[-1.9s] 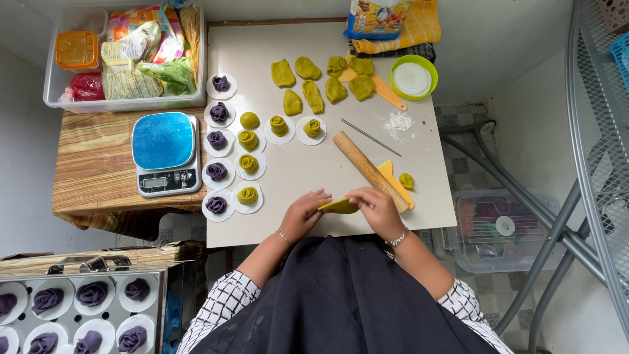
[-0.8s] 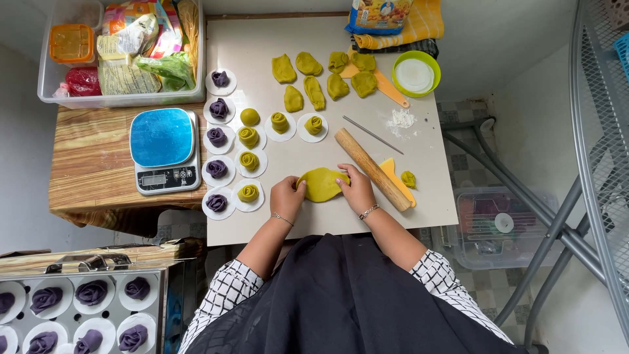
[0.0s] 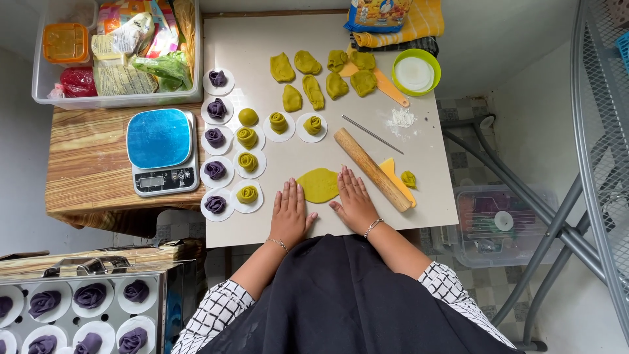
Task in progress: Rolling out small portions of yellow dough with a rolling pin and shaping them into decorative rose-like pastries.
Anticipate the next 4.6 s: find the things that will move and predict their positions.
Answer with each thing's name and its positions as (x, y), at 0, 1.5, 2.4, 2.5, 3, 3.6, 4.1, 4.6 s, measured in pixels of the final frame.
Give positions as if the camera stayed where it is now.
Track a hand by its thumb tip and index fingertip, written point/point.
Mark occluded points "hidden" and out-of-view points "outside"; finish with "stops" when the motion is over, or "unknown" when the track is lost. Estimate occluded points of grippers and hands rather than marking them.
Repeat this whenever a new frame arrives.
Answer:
wooden rolling pin: (372, 169) (332, 187) (328, 177) (329, 176) (329, 183) (327, 192) (328, 190) (330, 179)
left hand: (316, 211)/(301, 186) (315, 177)/(300, 158) (314, 159)/(297, 141) (314, 158)/(298, 139) (313, 176)/(300, 158) (314, 200)/(300, 174) (309, 189)/(298, 171) (316, 160)/(305, 140)
right hand: (328, 202)/(338, 176) (350, 173)/(355, 155) (348, 155)/(356, 136) (348, 155)/(357, 135) (348, 170)/(354, 150) (343, 197)/(347, 172) (351, 183)/(355, 163) (344, 157)/(354, 135)

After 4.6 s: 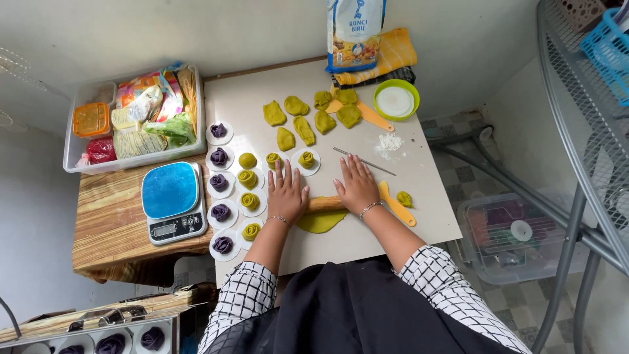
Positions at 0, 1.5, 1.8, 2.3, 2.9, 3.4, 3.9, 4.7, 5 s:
wooden rolling pin: (325, 204) (326, 219) (325, 218) (324, 204) (322, 206) (322, 218) (323, 214) (323, 217) (322, 208)
left hand: (308, 188)/(298, 170) (307, 218)/(295, 201) (309, 216)/(296, 199) (307, 189)/(296, 175) (306, 194)/(294, 179) (307, 219)/(296, 199) (307, 212)/(295, 193) (308, 221)/(295, 200) (305, 202)/(293, 184)
right hand: (335, 181)/(342, 160) (342, 222)/(342, 198) (341, 213)/(344, 193) (335, 180)/(346, 160) (336, 185)/(343, 167) (338, 211)/(342, 191) (338, 205)/(342, 185) (340, 215)/(343, 194) (337, 194)/(341, 176)

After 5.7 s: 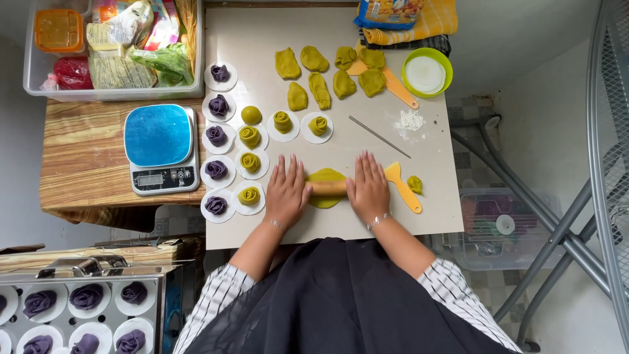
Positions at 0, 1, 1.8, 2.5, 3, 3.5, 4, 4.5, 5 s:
wooden rolling pin: (328, 188) (326, 169) (326, 172) (327, 167) (327, 176) (326, 186) (326, 175) (328, 184) (328, 197)
left hand: (312, 186)/(301, 163) (311, 149)/(295, 125) (312, 158)/(293, 134) (314, 152)/(296, 125) (313, 172)/(299, 147) (313, 195)/(300, 169) (306, 153)/(302, 129) (312, 171)/(305, 148) (312, 199)/(302, 173)
right hand: (348, 179)/(356, 158) (343, 143)/(356, 120) (345, 150)/(356, 129) (342, 141)/(356, 122) (345, 161)/(352, 142) (346, 186)/(352, 163) (348, 143)/(354, 127) (352, 165)/(360, 146) (351, 193)/(354, 172)

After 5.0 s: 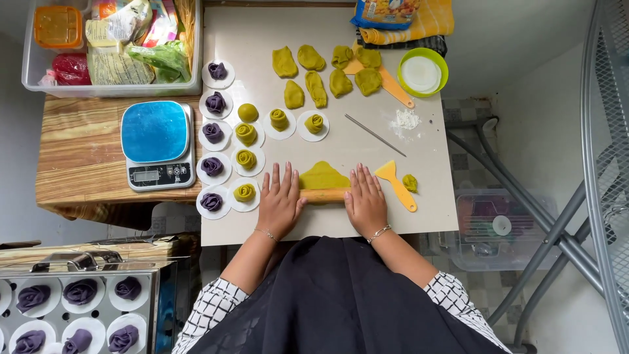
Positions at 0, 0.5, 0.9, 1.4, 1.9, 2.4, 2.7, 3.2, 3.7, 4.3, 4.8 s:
wooden rolling pin: (323, 197) (322, 178) (324, 187) (322, 187) (320, 168) (323, 186) (323, 178) (324, 178) (325, 196) (326, 194) (324, 178)
left hand: (307, 198)/(298, 172) (308, 157)/(297, 134) (307, 181)/(297, 154) (306, 180)/(298, 154) (307, 142)/(295, 119) (306, 179)/(298, 157) (309, 162)/(295, 138) (308, 164)/(294, 138) (310, 205)/(300, 176) (309, 204)/(298, 177) (309, 167)/(297, 146)
right hand: (346, 193)/(350, 172) (342, 155)/(351, 134) (344, 178)/(350, 157) (342, 178)/(347, 155) (339, 143)/(352, 121) (341, 179)/(346, 159) (340, 158)/(349, 139) (343, 159)/(351, 141) (346, 199)/(352, 177) (346, 198)/(352, 176) (344, 162)/(352, 144)

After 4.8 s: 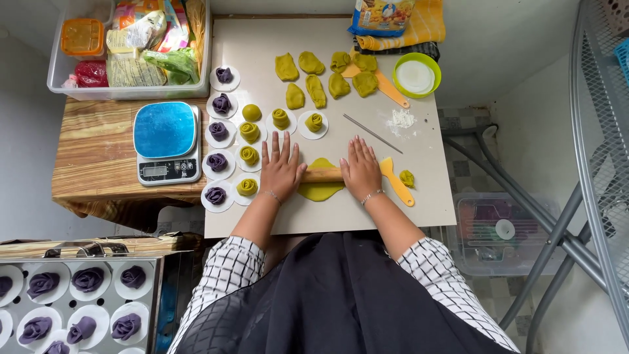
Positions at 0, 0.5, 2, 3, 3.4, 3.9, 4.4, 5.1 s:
wooden rolling pin: (322, 175) (322, 188) (325, 187) (324, 176) (325, 188) (325, 186) (323, 176) (322, 176)
left hand: (308, 164)/(297, 145) (300, 186)/(295, 170) (308, 177)/(302, 157) (311, 155)/(299, 135) (309, 183)/(302, 163) (309, 179)/(299, 158) (307, 152)/(294, 135) (307, 156)/(295, 141)
right hand: (341, 159)/(350, 143) (343, 185)/(349, 165) (343, 173)/(350, 157) (342, 154)/(353, 136) (345, 181)/(351, 163) (344, 176)/(349, 158) (343, 153)/(352, 136) (343, 155)/(351, 137)

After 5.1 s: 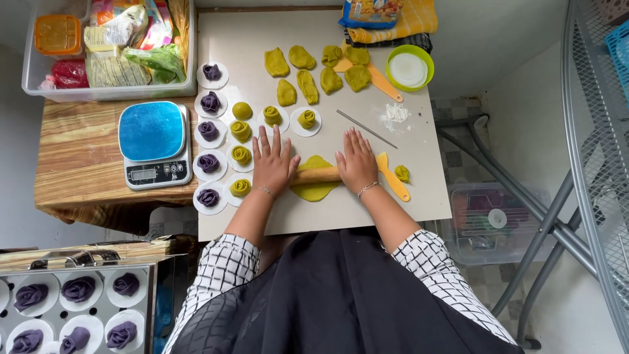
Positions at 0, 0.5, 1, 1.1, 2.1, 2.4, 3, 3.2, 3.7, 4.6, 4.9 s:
wooden rolling pin: (316, 175) (320, 194) (319, 191) (319, 194) (318, 178) (318, 175) (315, 168) (318, 176) (316, 170) (313, 165) (316, 183)
left hand: (301, 156)/(289, 140) (304, 201)/(293, 175) (304, 193)/(294, 171) (304, 202)/(294, 176) (300, 168)/(293, 151) (301, 161)/(293, 145) (301, 147)/(288, 129) (301, 167)/(290, 149) (300, 150)/(287, 133) (297, 144)/(280, 125) (301, 185)/(288, 160)
right hand: (337, 153)/(345, 135) (341, 198)/(344, 173) (339, 191)/(344, 170) (340, 198)/(345, 175) (338, 162)/(345, 144) (338, 157)/(345, 141) (335, 144)/(343, 126) (337, 162)/(342, 145) (336, 148)/(342, 130) (335, 140)/(342, 123) (338, 178)/(343, 157)

